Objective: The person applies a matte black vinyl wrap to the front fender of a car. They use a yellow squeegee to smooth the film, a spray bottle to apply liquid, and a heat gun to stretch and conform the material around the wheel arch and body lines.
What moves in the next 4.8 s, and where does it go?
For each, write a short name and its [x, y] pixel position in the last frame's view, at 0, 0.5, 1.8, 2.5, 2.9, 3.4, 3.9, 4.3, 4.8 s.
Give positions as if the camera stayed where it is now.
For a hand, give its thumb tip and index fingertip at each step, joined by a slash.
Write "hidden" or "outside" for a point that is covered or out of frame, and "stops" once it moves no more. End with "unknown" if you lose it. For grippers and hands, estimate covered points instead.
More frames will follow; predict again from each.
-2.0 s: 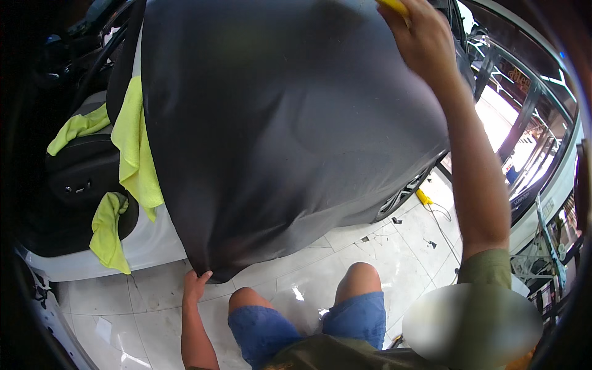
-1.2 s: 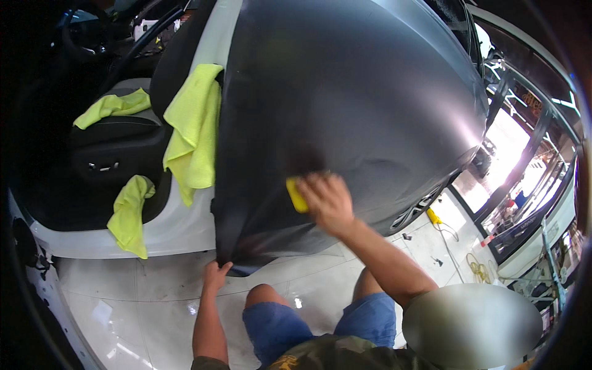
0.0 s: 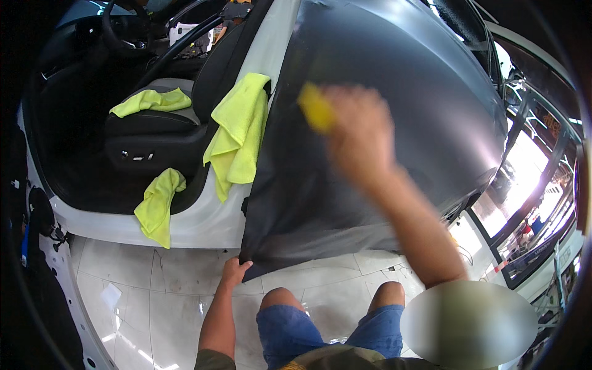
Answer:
yellow squeegee: [317, 107] [372, 88] [382, 171] [397, 179] [393, 199] [400, 325] [401, 354] stops
matte black vinyl wrap sheet: [370, 143] [356, 151] [322, 149] stops
spray bottle with yellow trigger head: hidden hidden hidden hidden hidden [488, 322] [439, 348] [424, 360] [452, 314]
left hand: [252, 262]/[244, 262] [245, 269]/[241, 268] [234, 250]/[228, 241] [359, 219]/[372, 201] [361, 216]/[372, 203] [413, 196]/[427, 182] [419, 201]/[438, 188] [392, 209]/[407, 189] [380, 257]/[380, 242]
right hand: [334, 120]/[325, 97] [392, 100]/[381, 79] [397, 178]/[396, 159] [420, 186]/[417, 171] [418, 202]/[417, 190] [472, 327]/[473, 320] [431, 364]/[433, 367] [413, 362]/[423, 365] [445, 315]/[452, 308]

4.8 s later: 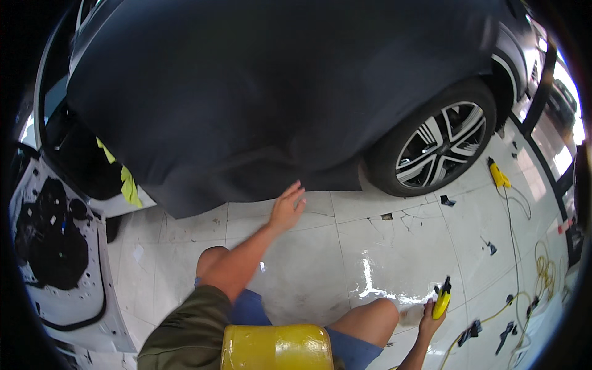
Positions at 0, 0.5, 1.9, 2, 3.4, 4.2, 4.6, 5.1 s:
matte black vinyl wrap sheet: [268, 92] [255, 106] [260, 92] [260, 91] [260, 91] [256, 139] [266, 149] [266, 149]
spray bottle with yellow trigger head: [438, 309] [320, 287] [397, 245] [400, 246] [298, 259] [314, 280] [350, 277] [325, 277]
left hand: [305, 199]/[303, 179] [281, 203]/[284, 202] [278, 239]/[277, 231] [272, 219]/[271, 207] [256, 209]/[256, 207] [265, 238]/[270, 235] [156, 297]/[153, 293] [208, 279]/[209, 279]
right hand: [430, 306]/[448, 296] [326, 288]/[336, 251] [392, 251]/[402, 229] [397, 254]/[406, 233] [316, 234]/[316, 223] [330, 245]/[330, 242] [348, 274]/[347, 256] [402, 273]/[409, 267]

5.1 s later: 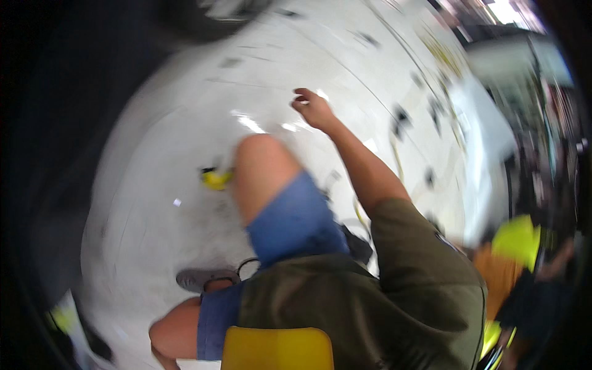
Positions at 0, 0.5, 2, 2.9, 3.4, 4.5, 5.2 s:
matte black vinyl wrap sheet: [60, 120] [60, 120] [48, 77] [36, 108] [40, 101] hidden hidden
black spray wand with hose: hidden [311, 209] [166, 148] hidden hidden [228, 158] [228, 158]
left hand: [153, 296]/[154, 291] [44, 192]/[62, 182] [105, 170]/[110, 162] [149, 228]/[143, 217] [152, 221]/[150, 215] unknown
right hand: [297, 108]/[299, 97] [325, 211]/[332, 211] [175, 155]/[166, 134] [158, 170]/[150, 151] [156, 174]/[147, 151] unknown

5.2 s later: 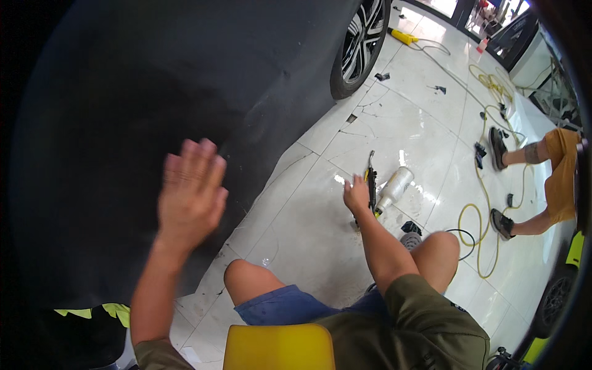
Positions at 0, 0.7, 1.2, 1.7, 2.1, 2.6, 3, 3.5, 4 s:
left hand: [220, 188]/[219, 153] [169, 192]/[154, 160] [200, 200]/[198, 168] [210, 189]/[216, 161] [236, 205]/[237, 185] [236, 152]/[241, 117] [249, 179]/[256, 159] [209, 100]/[185, 52] [257, 144]/[271, 119]
right hand: [340, 175]/[350, 166] [109, 99]/[133, 24] [262, 36]/[295, 19] [261, 49]/[298, 28] [308, 64]/[328, 55] [249, 61]/[277, 27] [293, 87]/[316, 72] outside [279, 93]/[302, 67]

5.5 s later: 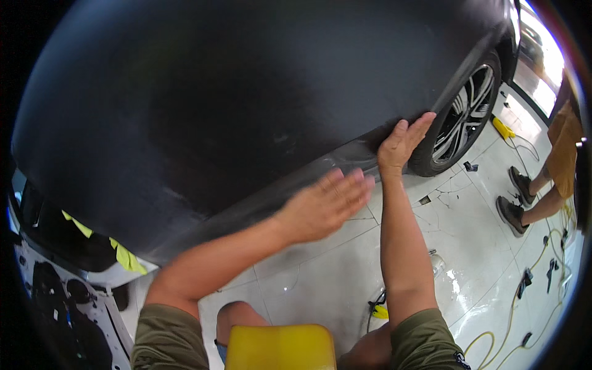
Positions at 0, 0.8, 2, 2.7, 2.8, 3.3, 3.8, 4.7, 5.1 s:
yellow squeegee: [280, 349] [280, 349] [280, 349] [280, 349] [280, 349] [280, 349] [293, 356] [400, 60] [354, 182]
left hand: [340, 210]/[359, 188] [296, 212]/[311, 196] [342, 216]/[338, 190] [341, 213]/[336, 188] [342, 217]/[332, 191] [337, 214]/[332, 190] [330, 220]/[321, 191] unknown
right hand: [401, 120]/[430, 113] [351, 84]/[387, 38] [159, 240]/[139, 202] [150, 197]/[122, 159] [144, 239]/[116, 208] [281, 97]/[304, 58] outside [401, 77]/[375, 47] [346, 186]/[328, 167]

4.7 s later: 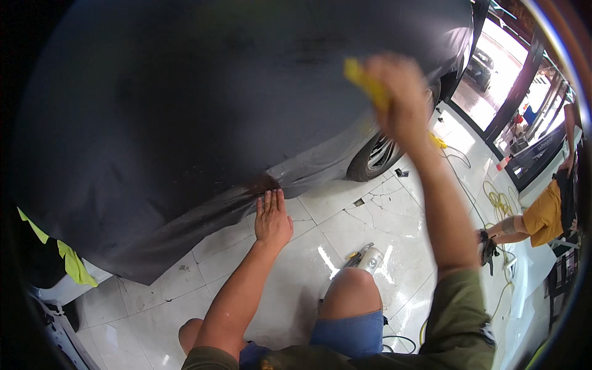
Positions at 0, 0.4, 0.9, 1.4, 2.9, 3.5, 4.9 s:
yellow squeegee: [366, 83] [306, 185] [342, 164] [328, 3] [280, 176] [255, 190] [266, 229]
matte black vinyl wrap sheet: [227, 116] [227, 116] [227, 116] [227, 116] [227, 116] [144, 113] [161, 131]
right hand: [370, 99]/[358, 74] [310, 185]/[297, 167] [342, 156]/[332, 142] [327, 22]/outside [268, 186]/[247, 176] [217, 210]/[189, 192] [232, 249]/[214, 238]

